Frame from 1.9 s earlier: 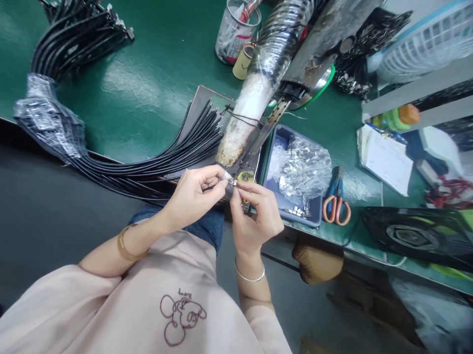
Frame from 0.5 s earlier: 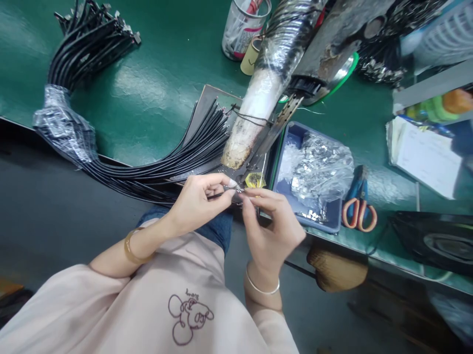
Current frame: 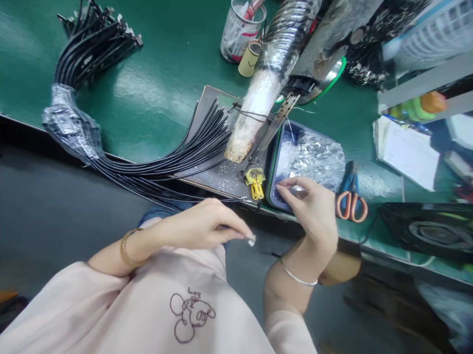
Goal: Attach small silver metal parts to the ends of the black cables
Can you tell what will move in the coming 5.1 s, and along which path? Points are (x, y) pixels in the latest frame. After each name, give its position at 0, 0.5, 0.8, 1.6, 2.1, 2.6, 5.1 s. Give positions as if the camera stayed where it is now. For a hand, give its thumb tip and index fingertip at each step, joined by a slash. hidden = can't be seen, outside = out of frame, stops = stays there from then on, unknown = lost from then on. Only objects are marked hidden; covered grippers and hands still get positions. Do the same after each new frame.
black cable ends: (235, 233) (219, 192) (222, 192) (224, 194) (228, 204) (219, 184) (224, 247)
small silver metal part: hidden (303, 188) (249, 192) (243, 193) (244, 199) (242, 183) (234, 257)
thin solder wire: (293, 138) (297, 154) hidden hidden hidden (264, 166) (305, 151)
left hand: (241, 235)/(256, 246) (239, 196)/(224, 205) (234, 193)/(232, 200) (234, 193)/(231, 204) (237, 202)/(239, 212) (239, 185)/(239, 191) (221, 247)/(220, 247)
right hand: (277, 182)/(280, 189) (304, 191)/(307, 197) (251, 196)/(247, 197) (246, 195)/(244, 194) (250, 191)/(242, 190) (255, 196)/(257, 196) (308, 197)/(315, 203)

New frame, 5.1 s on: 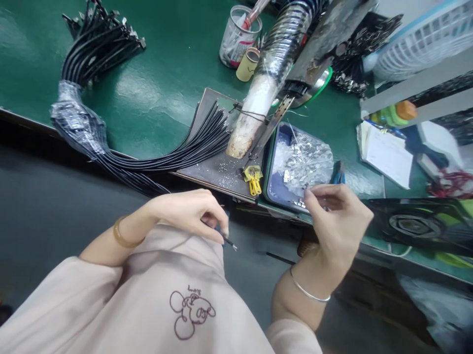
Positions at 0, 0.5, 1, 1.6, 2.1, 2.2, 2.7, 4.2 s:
black cable ends: (225, 239) (223, 184) (225, 187) (235, 195) (224, 185) stops
small silver metal part: (306, 190) (250, 184) (246, 186) (246, 193) (239, 184) stops
thin solder wire: (298, 149) hidden hidden hidden (254, 167) stops
left hand: (223, 239)/(221, 239) (245, 190)/(235, 187) (243, 189)/(238, 193) (241, 193)/(243, 201) (240, 189)/(234, 193) (242, 189)/(234, 192) (243, 188)/(230, 191) (239, 189)/(232, 192)
right hand: (301, 191)/(308, 197) (251, 190)/(252, 190) (252, 188)/(249, 188) (246, 191)/(244, 195) (256, 188)/(251, 185) (254, 191)/(253, 188) (241, 186)/(238, 188) (247, 191)/(247, 191)

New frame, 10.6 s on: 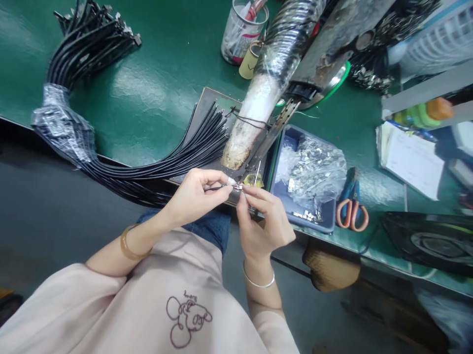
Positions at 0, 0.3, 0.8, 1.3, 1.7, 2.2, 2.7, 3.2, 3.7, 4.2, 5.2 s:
black cable ends: (217, 188) (216, 185) (214, 184) (218, 197) (216, 221) (220, 221) (215, 202) (218, 204) (217, 203) (219, 208) (220, 188)
small silver metal part: (239, 187) (237, 183) (235, 184) (238, 195) (230, 228) hidden hidden hidden hidden hidden hidden
small silver metal part: hidden hidden hidden hidden hidden (276, 185) (263, 204) (244, 198) (241, 199) (243, 203) (239, 187)
thin solder wire: (258, 172) (258, 172) (259, 172) (271, 175) (278, 177) (294, 148) (274, 168) (264, 169) stops
left hand: (235, 192)/(234, 196) (236, 189)/(236, 194) (234, 190)/(234, 195) (234, 199)/(231, 205) (226, 234)/(222, 234) (239, 234)/(225, 238) (234, 203)/(224, 208) (233, 203)/(224, 210) (232, 202)/(221, 209) (232, 208)/(226, 216) (239, 188)/(232, 194)
right hand: (241, 193)/(241, 199) (241, 189)/(240, 193) (239, 192)/(237, 200) (253, 205)/(253, 206) (273, 211)/(265, 218) (275, 188)/(278, 191) (268, 202)/(268, 205) (246, 199)/(242, 205) (243, 199)/(239, 206) (249, 199)/(244, 202) (242, 195)/(240, 201)

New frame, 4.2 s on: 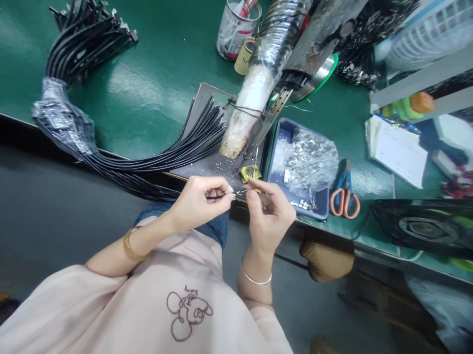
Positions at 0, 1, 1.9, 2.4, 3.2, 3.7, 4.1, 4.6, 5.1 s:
black cable ends: (219, 197) (219, 178) (217, 182) (213, 197) (207, 200) (207, 181) (215, 179) (217, 187) (216, 188)
small silver metal part: (242, 192) (237, 176) (236, 180) (229, 205) hidden hidden hidden hidden hidden
small silver metal part: hidden hidden hidden hidden hidden hidden (300, 193) (257, 193) (242, 186)
thin solder wire: (260, 159) (260, 159) (259, 159) (311, 161) (289, 139) (289, 135) (293, 128) (264, 162) (260, 160)
left hand: (231, 196)/(225, 205) (237, 177)/(231, 183) (233, 181)/(227, 189) (221, 197)/(220, 197) (203, 202)/(200, 209) (224, 177)/(216, 182) (234, 186)/(226, 183) (237, 189)/(230, 192) (232, 187)/(231, 192)
right hand: (247, 187)/(242, 191) (240, 184)/(239, 189) (239, 189)/(239, 195) (322, 205)/(329, 203) (279, 190)/(294, 200) (281, 193)/(299, 201) (299, 187)/(306, 196) (264, 191)/(269, 199) (243, 194)/(242, 195)

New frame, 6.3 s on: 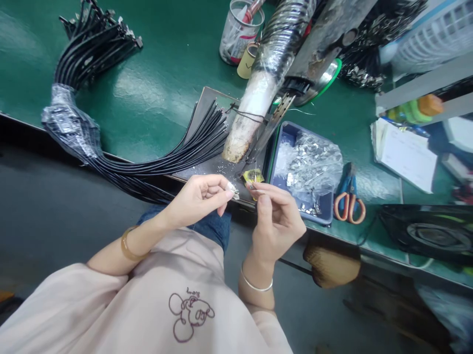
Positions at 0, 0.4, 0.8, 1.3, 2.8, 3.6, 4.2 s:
black cable ends: (220, 195) (220, 195) (221, 198) (221, 200) (219, 186) (223, 176) (221, 177)
small silver metal part: (236, 195) (234, 197) (235, 201) (237, 206) (238, 190) (242, 178) (241, 179)
thin solder wire: (256, 167) hidden hidden hidden (259, 167) (263, 161) (261, 160)
left hand: (236, 195)/(228, 201) (240, 197)/(222, 209) (244, 203)/(224, 215) (243, 212)/(228, 217) (236, 190)/(233, 195) (239, 180)/(239, 182) (241, 182)/(238, 182)
right hand: (257, 194)/(252, 192) (237, 195)/(234, 194) (237, 200)/(234, 203) (234, 200)/(233, 206) (238, 194)/(238, 197) (245, 186)/(245, 191) (244, 188)/(245, 193)

